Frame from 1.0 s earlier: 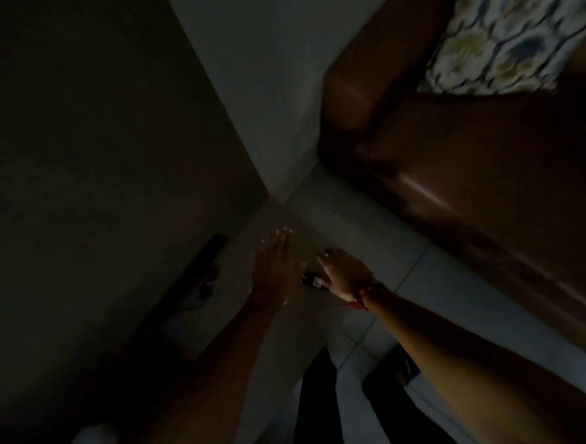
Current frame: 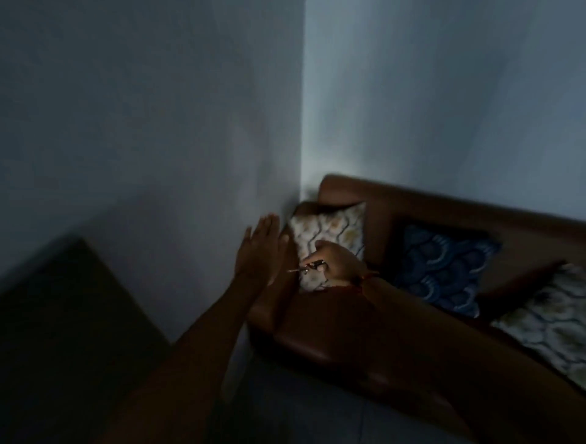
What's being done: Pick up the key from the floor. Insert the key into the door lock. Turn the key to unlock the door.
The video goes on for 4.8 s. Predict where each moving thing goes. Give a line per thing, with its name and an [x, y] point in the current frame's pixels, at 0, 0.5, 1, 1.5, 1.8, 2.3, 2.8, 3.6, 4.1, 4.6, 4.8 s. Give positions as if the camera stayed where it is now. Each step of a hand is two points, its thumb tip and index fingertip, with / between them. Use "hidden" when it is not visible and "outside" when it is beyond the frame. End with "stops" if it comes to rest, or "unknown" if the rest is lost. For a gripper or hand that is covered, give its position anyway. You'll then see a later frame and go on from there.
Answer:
key with black keychain: [309, 267] outside outside outside outside outside outside outside outside stops
left hand: [284, 238]/[274, 216] outside outside outside outside outside outside outside outside outside outside
right hand: [323, 266]/[303, 259] outside outside outside outside outside outside outside outside outside outside

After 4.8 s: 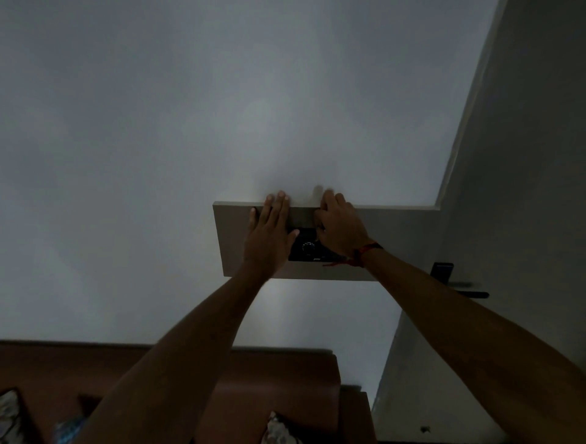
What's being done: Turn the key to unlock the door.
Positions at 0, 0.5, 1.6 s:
right hand: [322, 228]/[325, 224] [319, 227]/[318, 222] [340, 231]/[332, 222]

